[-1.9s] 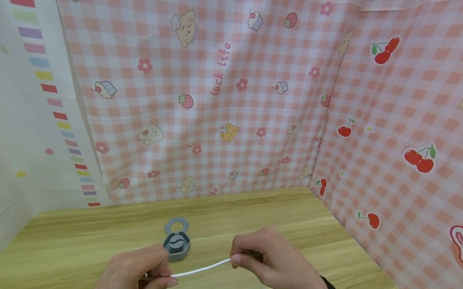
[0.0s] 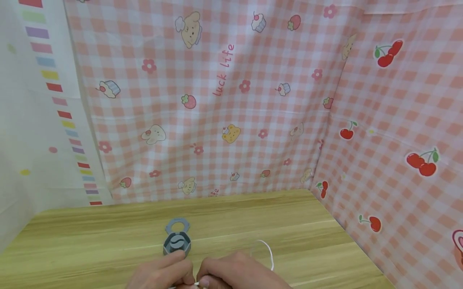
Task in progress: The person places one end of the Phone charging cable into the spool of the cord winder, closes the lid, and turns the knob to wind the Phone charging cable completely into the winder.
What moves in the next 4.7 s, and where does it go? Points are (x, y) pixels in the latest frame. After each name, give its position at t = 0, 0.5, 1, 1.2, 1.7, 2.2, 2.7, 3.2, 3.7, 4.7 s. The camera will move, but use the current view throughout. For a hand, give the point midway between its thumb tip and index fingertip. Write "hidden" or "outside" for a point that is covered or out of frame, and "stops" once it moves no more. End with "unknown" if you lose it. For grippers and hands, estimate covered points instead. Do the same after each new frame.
white phone charging cable: (198, 283) (218, 253) (218, 266) (282, 242) (220, 261) (236, 258) (212, 265) (195, 243) (281, 263) (269, 264)
left hand: (194, 280) (166, 264) (180, 270) (200, 277) (183, 267) (171, 265) (177, 260) (172, 244) (170, 236) (164, 245)
right hand: (201, 276) (247, 248) (239, 265) (216, 282) (246, 260) (276, 254) (239, 266) (210, 243) (187, 232) (180, 237)

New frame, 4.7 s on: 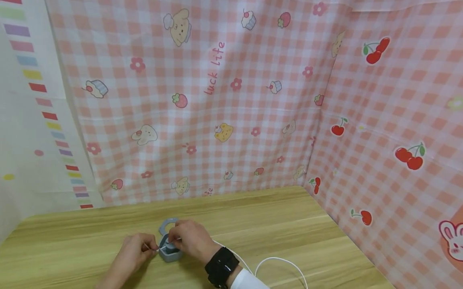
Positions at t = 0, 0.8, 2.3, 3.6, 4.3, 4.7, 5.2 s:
white phone charging cable: (263, 261) (275, 258) (274, 260) (223, 235) (220, 239) (303, 278) (245, 257)
gray-blue hexagonal cord winder: (170, 247) (175, 245) (175, 246) (200, 231) (205, 234) (195, 228) (194, 227)
left hand: (158, 246) (179, 241) (176, 242) (189, 222) (195, 226) (185, 215) (188, 222)
right hand: (173, 238) (182, 235) (187, 236) (201, 219) (212, 197) (204, 218) (201, 209)

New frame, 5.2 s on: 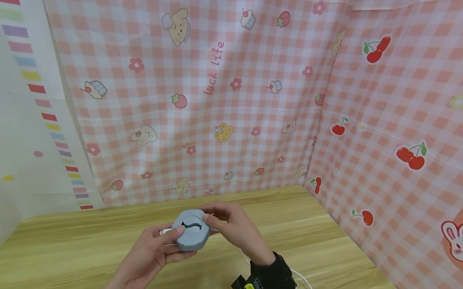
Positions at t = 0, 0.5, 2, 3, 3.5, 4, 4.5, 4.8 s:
white phone charging cable: (245, 258) (297, 273) (160, 187) (177, 176) (183, 174) (189, 171) (190, 169) (192, 167)
gray-blue hexagonal cord winder: (192, 230) (196, 227) (194, 171) (201, 98) (198, 81) (202, 73) (204, 64) (208, 62)
left hand: (187, 223) (187, 217) (168, 209) (212, 253) (225, 261) (216, 276) (217, 281) (214, 276)
right hand: (200, 210) (191, 221) (189, 167) (197, 93) (192, 78) (197, 69) (200, 59) (204, 56)

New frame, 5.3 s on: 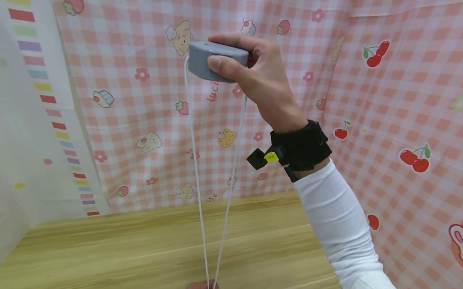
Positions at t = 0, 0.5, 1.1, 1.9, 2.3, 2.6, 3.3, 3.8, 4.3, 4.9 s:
white phone charging cable: (197, 170) (200, 172) (189, 229) (195, 277) (227, 235) (204, 279) (203, 279) (176, 276) (182, 276) (175, 275)
gray-blue hexagonal cord winder: (217, 62) (224, 71) (207, 181) (204, 244) (197, 238) (199, 246) (197, 248) (194, 249) (199, 253) (195, 260)
right hand: (213, 57) (217, 67) (202, 174) (198, 232) (202, 230) (204, 228) (200, 229) (197, 245) (201, 238) (196, 247)

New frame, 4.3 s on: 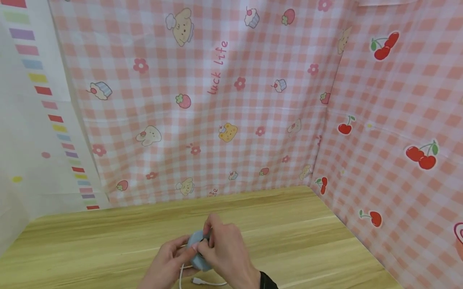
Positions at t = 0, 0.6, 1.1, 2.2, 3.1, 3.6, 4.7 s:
white phone charging cable: (182, 273) (175, 271) (171, 274) (172, 275) (165, 271) (167, 277) (174, 272)
gray-blue hexagonal cord winder: (200, 250) (196, 256) (194, 267) (196, 268) (190, 259) (193, 274) (196, 260)
right hand: (201, 235) (197, 244) (195, 263) (194, 263) (196, 250) (191, 267) (199, 243)

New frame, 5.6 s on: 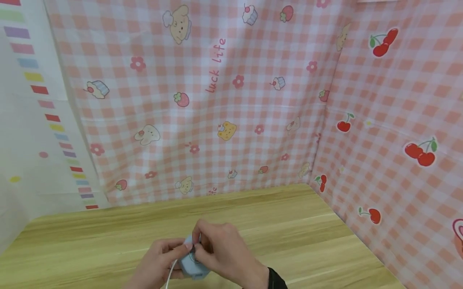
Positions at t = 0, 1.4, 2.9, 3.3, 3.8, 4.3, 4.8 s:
white phone charging cable: (171, 271) (175, 268) (170, 269) (165, 270) (177, 249) hidden hidden
gray-blue hexagonal cord winder: (194, 258) (193, 242) (189, 243) (191, 247) (196, 241) (194, 255) (195, 256)
left hand: (197, 238) (192, 230) (188, 228) (188, 227) (193, 229) (196, 253) (195, 255)
right hand: (195, 239) (196, 232) (192, 235) (197, 243) (198, 236) (196, 250) (198, 251)

